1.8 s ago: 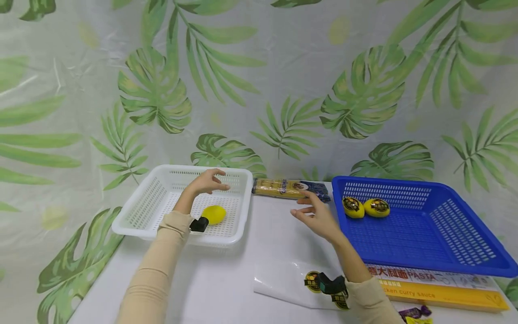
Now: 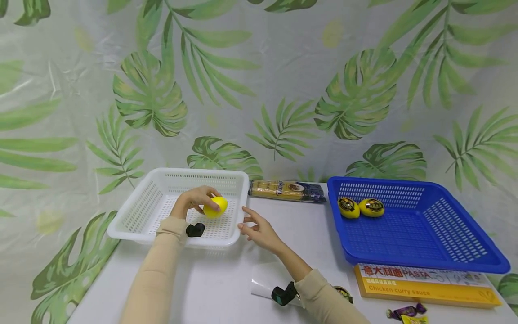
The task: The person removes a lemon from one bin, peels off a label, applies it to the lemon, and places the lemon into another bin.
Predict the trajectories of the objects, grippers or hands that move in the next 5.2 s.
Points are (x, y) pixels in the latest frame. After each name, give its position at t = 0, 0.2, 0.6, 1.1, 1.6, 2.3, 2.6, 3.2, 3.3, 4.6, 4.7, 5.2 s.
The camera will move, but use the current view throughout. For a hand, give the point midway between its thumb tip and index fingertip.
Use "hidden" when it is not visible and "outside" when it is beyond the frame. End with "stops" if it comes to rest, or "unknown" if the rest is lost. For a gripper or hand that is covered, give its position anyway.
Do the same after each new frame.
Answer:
yellow lemon: (215, 207) (221, 202) (245, 201) (281, 223) (294, 233) (295, 234) (294, 234) (293, 237) (293, 237) (289, 232) stops
glossy white label backing sheet: (272, 281) (272, 281) (272, 281) (272, 281) (299, 286) stops
left hand: (225, 203) (232, 200) (254, 200) (288, 222) (300, 232) (300, 233) (297, 232) (297, 234) (297, 234) (293, 230) stops
right hand: (245, 215) (252, 219) (275, 240) (303, 271) (306, 276) (316, 271) (318, 271) (320, 275) (320, 275) (316, 271) stops

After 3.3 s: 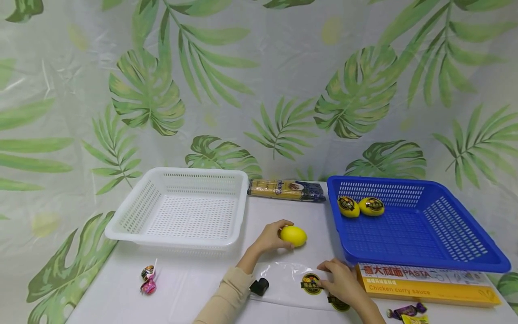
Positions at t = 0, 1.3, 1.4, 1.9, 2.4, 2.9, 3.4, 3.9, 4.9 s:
round black and gold label: (312, 283) (312, 283) (312, 283) (312, 283) (304, 281) (301, 278) (299, 282) (293, 262) (284, 229)
left hand: (296, 234) (292, 230) (292, 229) (294, 229) (305, 265) (302, 268) (298, 271) (289, 256) (280, 225)
right hand: (320, 275) (316, 271) (316, 271) (316, 271) (312, 264) (308, 258) (305, 259) (309, 263) (291, 233)

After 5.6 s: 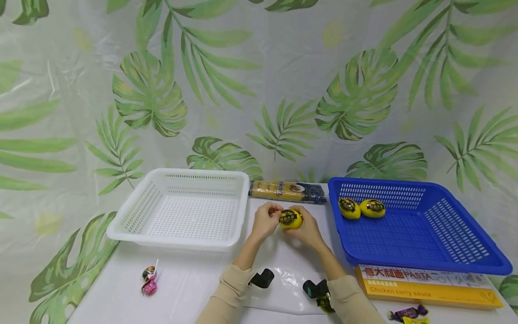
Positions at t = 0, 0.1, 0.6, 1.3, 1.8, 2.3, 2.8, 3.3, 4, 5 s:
right hand: (290, 219) (290, 218) (289, 214) (296, 205) (295, 205) (295, 205) (296, 206) (302, 207) (295, 209) (297, 212)

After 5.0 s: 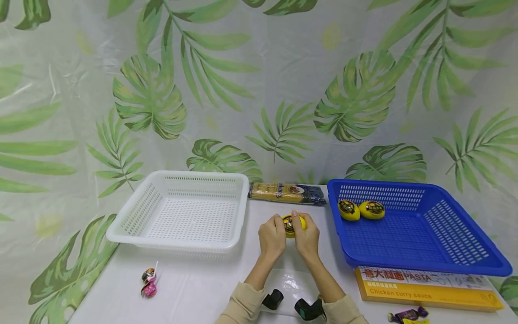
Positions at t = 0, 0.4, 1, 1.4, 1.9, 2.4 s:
yellow lemon: (292, 226) (290, 230) (296, 232) (330, 224) (382, 207) (407, 201)
round black and gold label: (290, 225) (288, 226) (293, 229) (328, 220) (381, 204) (407, 196)
left hand: (282, 223) (278, 224) (287, 227) (312, 224) (346, 228) (350, 230)
right hand: (296, 213) (299, 213) (297, 231) (330, 224) (380, 207) (404, 200)

